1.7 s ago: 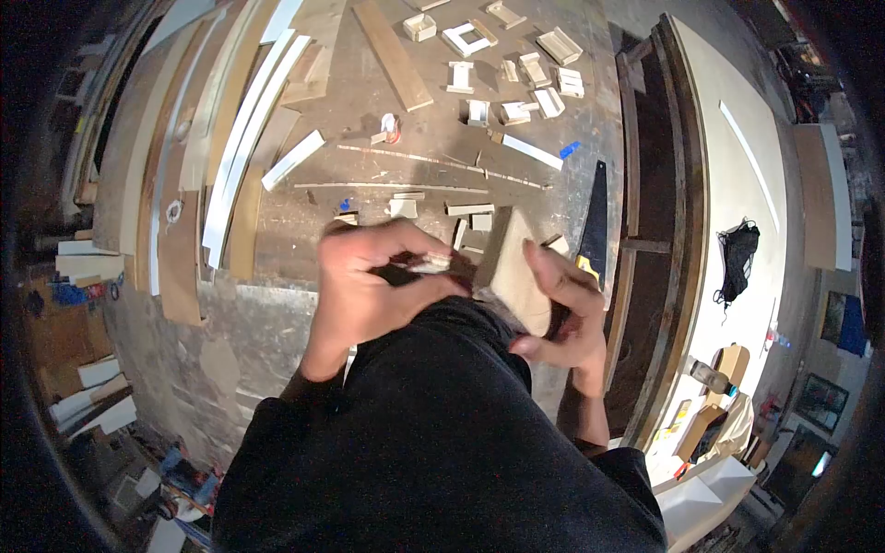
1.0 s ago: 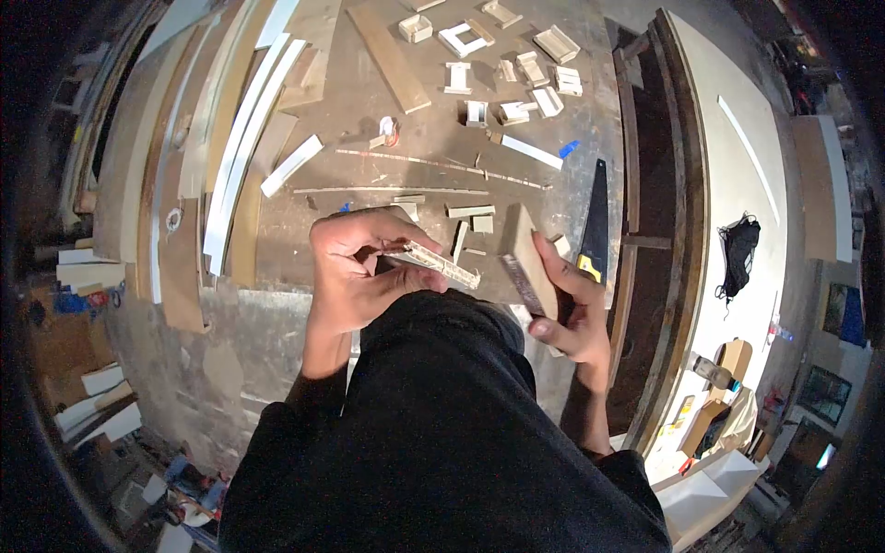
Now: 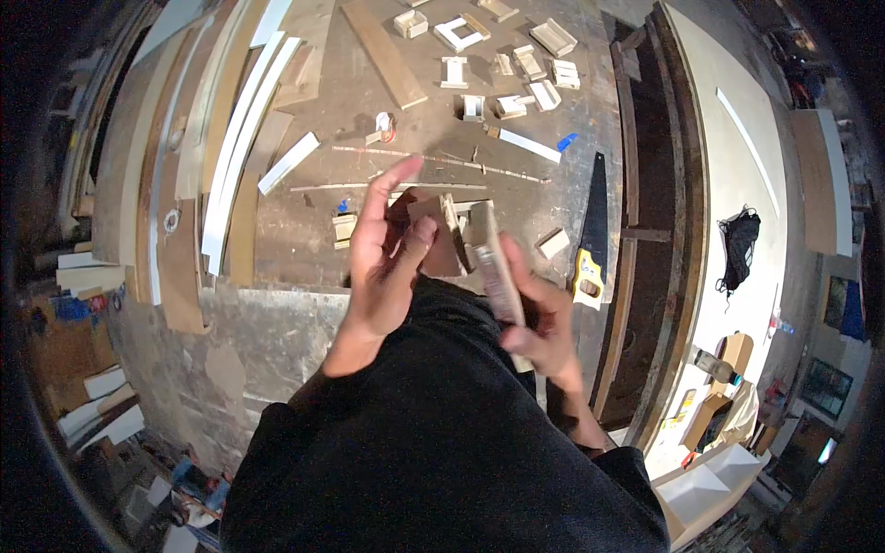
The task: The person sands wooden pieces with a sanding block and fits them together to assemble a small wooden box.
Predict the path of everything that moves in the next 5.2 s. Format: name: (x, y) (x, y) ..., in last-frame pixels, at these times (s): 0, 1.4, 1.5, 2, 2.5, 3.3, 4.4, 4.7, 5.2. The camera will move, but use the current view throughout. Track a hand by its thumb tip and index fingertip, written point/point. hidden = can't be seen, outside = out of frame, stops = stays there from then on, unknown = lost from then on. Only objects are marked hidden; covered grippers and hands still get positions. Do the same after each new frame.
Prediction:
wooden sanding block: (496, 276) (495, 231) (520, 216) (586, 319) (479, 332) (548, 276) (516, 250) (533, 238) (553, 251)
small square plywood panel: (440, 235) (440, 222) (446, 232) (442, 218) (455, 219) (433, 224) (472, 237) (498, 238) (481, 236)
left hand: (431, 218)/(424, 172) (433, 208)/(419, 187) (437, 215)/(422, 191) (427, 203)/(415, 177) (441, 207)/(432, 188) (429, 212)/(412, 177) (480, 250)/(478, 239) (499, 258)/(502, 224) (478, 238)/(485, 216)
right hand: (494, 342)/(500, 247) (472, 281)/(515, 200) (496, 255)/(537, 187) (556, 231)/(534, 274) (494, 242)/(498, 246) (572, 253)/(530, 235) (478, 285)/(544, 198) (495, 269)/(566, 195) (514, 295)/(573, 210)

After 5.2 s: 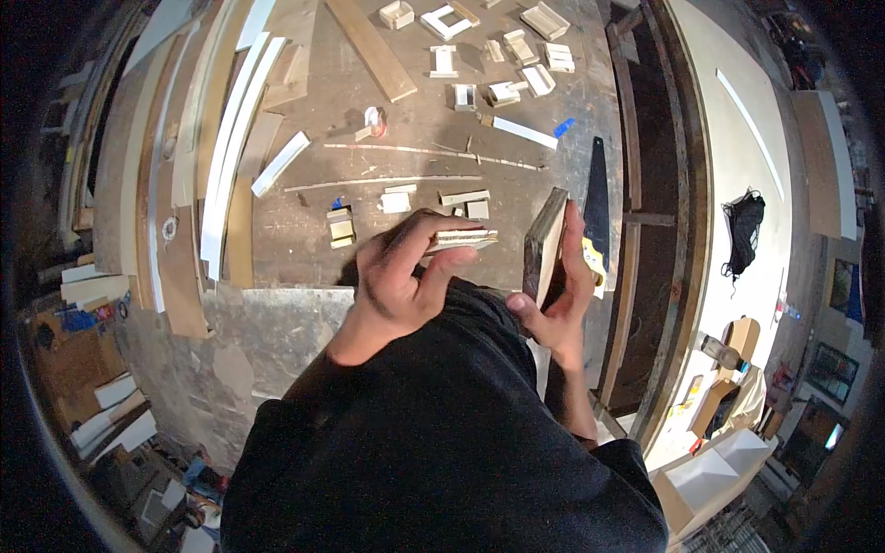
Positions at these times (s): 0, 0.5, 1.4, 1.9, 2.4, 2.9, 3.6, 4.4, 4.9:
wooden sanding block: (545, 249) (518, 277) (533, 272) (542, 280) (524, 276) (554, 283) (518, 268) (491, 248) (395, 266)
small square plywood panel: (463, 239) (472, 258) (487, 279) (481, 254) (470, 242) (458, 246) (458, 246) (426, 236) (325, 239)
left hand: (461, 242)/(467, 218) (464, 274)/(467, 250) (499, 289)/(494, 261) (483, 247)/(474, 229) (482, 247)/(479, 230) (465, 249)/(465, 231) (468, 252)/(471, 238) (431, 240)/(438, 220) (333, 252)/(336, 224)
right hand: (504, 297)/(565, 205) (517, 342)/(520, 230) (526, 347)/(531, 228) (530, 324)/(544, 232) (521, 332)/(522, 231) (537, 320)/(547, 234) (508, 318)/(516, 215) (497, 303)/(487, 207) (390, 338)/(390, 209)

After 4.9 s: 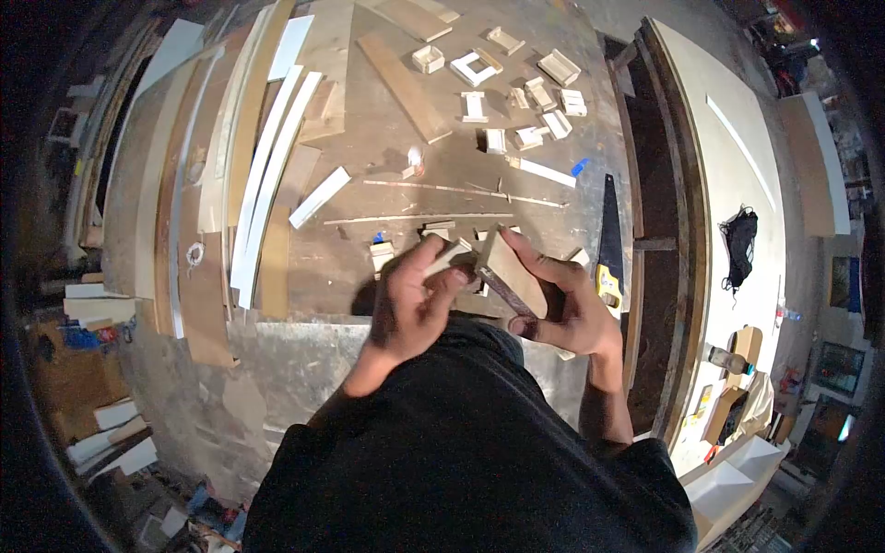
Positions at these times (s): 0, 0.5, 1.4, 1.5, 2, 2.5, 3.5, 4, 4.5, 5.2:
wooden sanding block: (513, 279) (433, 293) (326, 322) (329, 324) (312, 316) (328, 308) (316, 275) (361, 295) (354, 308) (300, 303)
small square plywood panel: (451, 259) (319, 275) (272, 293) (281, 297) (262, 300) (263, 301) (267, 292) (262, 290) (242, 306) (282, 323)
left hand: (463, 268)/(456, 247) (337, 277)/(323, 275) (271, 300)/(276, 295) (279, 309)/(283, 294) (253, 294)/(263, 280) (260, 303)/(267, 301) (267, 301)/(271, 295) (263, 291)/(259, 302) (249, 304)/(244, 289) (282, 330)/(286, 316)
right hand: (511, 335)/(504, 236) (418, 340)/(445, 253) (332, 369)/(315, 292) (338, 366)/(318, 292) (304, 352)/(303, 290) (303, 349)/(344, 267) (296, 313)/(331, 241) (333, 326)/(372, 263) (337, 345)/(362, 278) (308, 362)/(290, 272)

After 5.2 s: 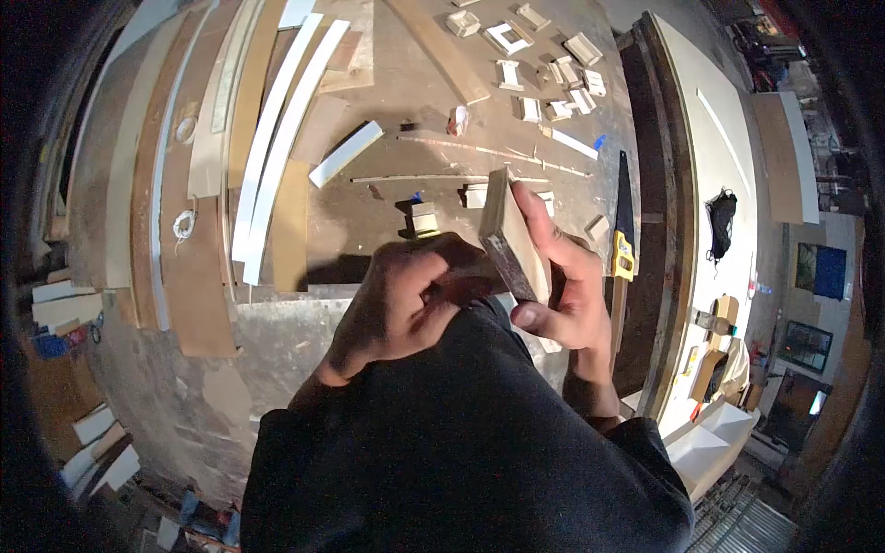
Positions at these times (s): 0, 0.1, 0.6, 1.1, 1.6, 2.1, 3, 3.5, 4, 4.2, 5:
wooden sanding block: (514, 245) (515, 250) (488, 236) (497, 221) (531, 217) (489, 241) (487, 249) (462, 252) (449, 260) (435, 252) (457, 237)
small square plywood panel: (467, 275) (462, 255) (424, 221) (450, 230) (429, 231) (406, 236) (401, 235) (402, 248) (398, 259) (402, 266) (431, 269)
left hand: (469, 285)/(475, 265) (459, 279)/(464, 257) (418, 224)/(413, 215) (443, 239)/(437, 241) (438, 242)/(412, 244) (437, 249)/(392, 230) (408, 237)/(376, 223) (413, 243)/(406, 219) (400, 259)/(398, 241) (420, 275)/(414, 256) (440, 280)/(438, 260)
right hand: (503, 321)/(519, 204) (511, 322)/(520, 220) (465, 312)/(478, 217) (482, 274)/(491, 188) (509, 282)/(541, 173) (481, 301)/(493, 194) (480, 309)/(486, 209) (459, 312)/(459, 212) (448, 311)/(454, 218) (441, 312)/(447, 213) (449, 306)/(462, 202)

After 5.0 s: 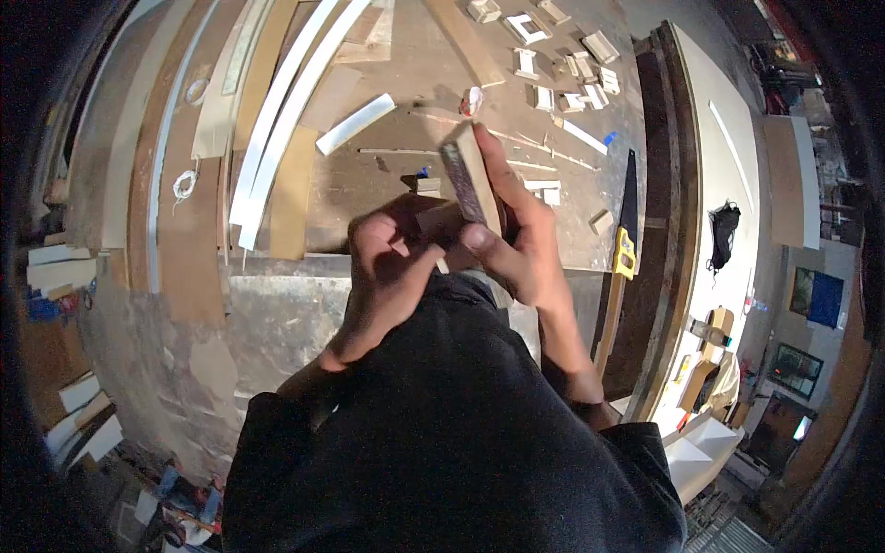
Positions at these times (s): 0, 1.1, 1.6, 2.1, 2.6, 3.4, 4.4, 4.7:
wooden sanding block: (472, 187) (510, 221) (510, 220) (527, 247) (529, 250) (572, 224) (563, 223) (563, 223)
small square plywood panel: (440, 221) (476, 192) (480, 213) (505, 211) (471, 183) (447, 164) (387, 225) (398, 199)
left hand: (449, 233)/(448, 213) (475, 189)/(470, 171) (479, 209)/(473, 193) (500, 198)/(497, 180) (460, 165)/(456, 161) (434, 157)/(431, 162) (391, 212)/(382, 213) (411, 198)/(400, 188)
right hand: (457, 257)/(479, 154) (495, 264)/(529, 185) (505, 257)/(527, 180) (519, 272)/(527, 203) (526, 269)/(539, 241) (579, 206)/(594, 202) (425, 185)/(429, 161) (429, 190)/(429, 175)

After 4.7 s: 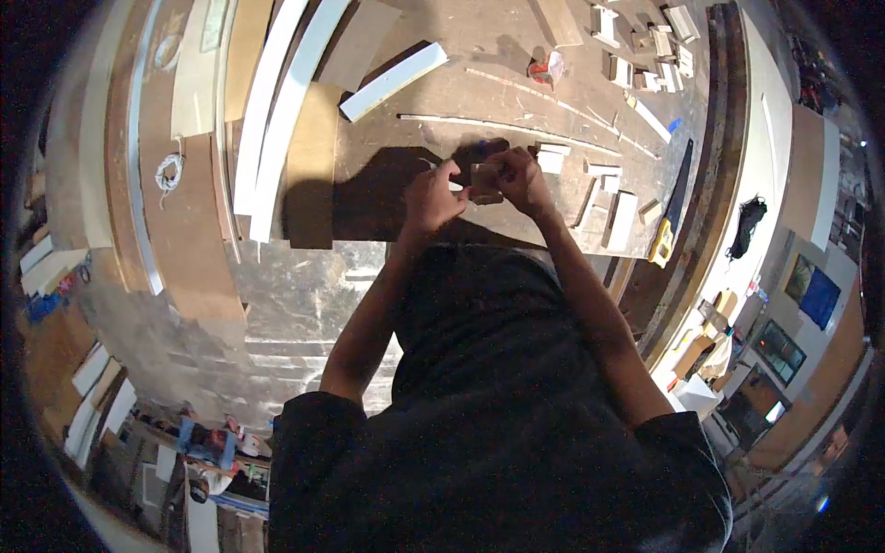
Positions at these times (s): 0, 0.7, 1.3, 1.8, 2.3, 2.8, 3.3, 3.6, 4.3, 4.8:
small rectangular wood piece: (485, 170) (493, 170) (494, 175) (490, 178) (495, 177) (498, 177) (501, 180) (499, 180) (511, 187) (550, 190)
left hand: (470, 190)/(455, 173) (484, 185)/(473, 161) (471, 184)/(468, 155) (473, 183)/(469, 158) (477, 184)/(469, 159) (490, 178)/(464, 166) (479, 186)/(462, 177) (480, 193)/(465, 180) (488, 183)/(466, 181) (466, 169)/(455, 171)
right hand: (491, 178)/(492, 159) (494, 208)/(492, 163) (486, 200)/(484, 167) (485, 205)/(488, 163) (490, 192)/(495, 161) (494, 177)/(487, 165) (489, 174)/(482, 169) (487, 177)/(478, 169) (493, 178)/(485, 170) (536, 176)/(536, 174)

